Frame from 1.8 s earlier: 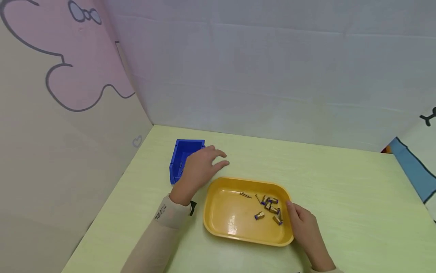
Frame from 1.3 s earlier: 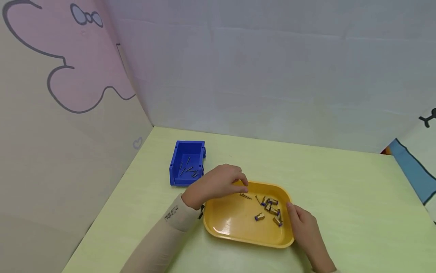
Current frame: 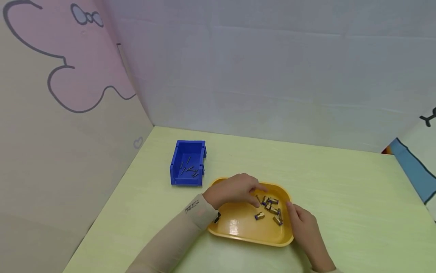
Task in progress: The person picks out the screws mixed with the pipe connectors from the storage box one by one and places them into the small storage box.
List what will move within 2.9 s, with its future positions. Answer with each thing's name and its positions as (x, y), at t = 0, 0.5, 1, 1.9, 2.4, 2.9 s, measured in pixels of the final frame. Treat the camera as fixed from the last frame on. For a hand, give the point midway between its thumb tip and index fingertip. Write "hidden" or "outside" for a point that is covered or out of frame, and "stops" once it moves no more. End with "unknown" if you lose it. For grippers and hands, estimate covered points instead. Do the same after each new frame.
thin metal screw: (258, 199) (258, 199) (258, 199) (261, 200) (260, 177) (249, 161)
left hand: (262, 199) (253, 201) (253, 202) (258, 203) (256, 180) (246, 165)

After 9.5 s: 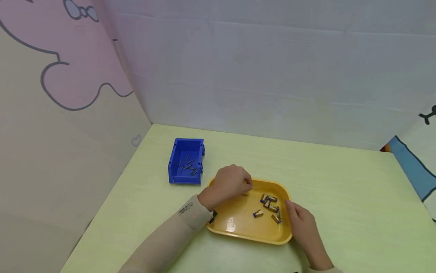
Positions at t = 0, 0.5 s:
thin metal screw: (253, 188) (248, 163)
left hand: (250, 187) (243, 166)

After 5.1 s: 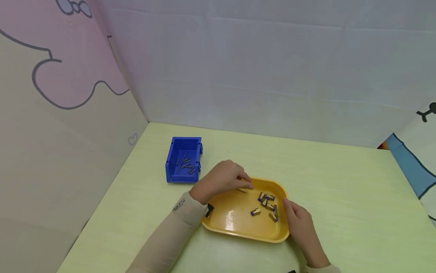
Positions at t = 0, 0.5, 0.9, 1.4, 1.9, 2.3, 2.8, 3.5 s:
thin metal screw: (242, 191) (242, 191) (242, 191) (239, 191) (240, 191) (241, 194) (236, 178) (228, 154)
left hand: (251, 187) (242, 193) (236, 194) (229, 189) (233, 193) (234, 188) (239, 188) (223, 157)

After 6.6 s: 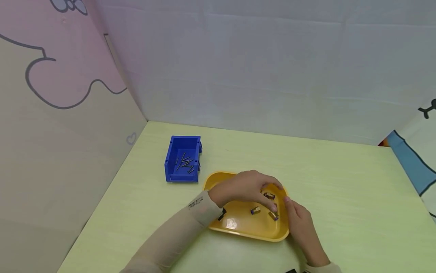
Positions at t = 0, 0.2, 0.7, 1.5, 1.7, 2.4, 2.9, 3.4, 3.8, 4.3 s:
thin metal screw: (276, 211) (276, 211) (276, 211) (276, 211) (274, 211) (273, 210) (276, 204) (276, 188) (267, 178) (238, 155)
left hand: (279, 201) (280, 207) (278, 208) (273, 211) (272, 209) (268, 208) (272, 203) (273, 187) (264, 179) (234, 157)

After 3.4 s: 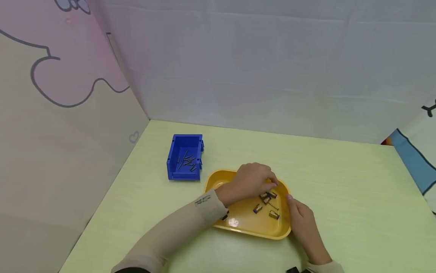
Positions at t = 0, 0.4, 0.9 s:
thin metal screw: (277, 187) (269, 176) (239, 153)
left hand: (275, 186) (265, 177) (236, 156)

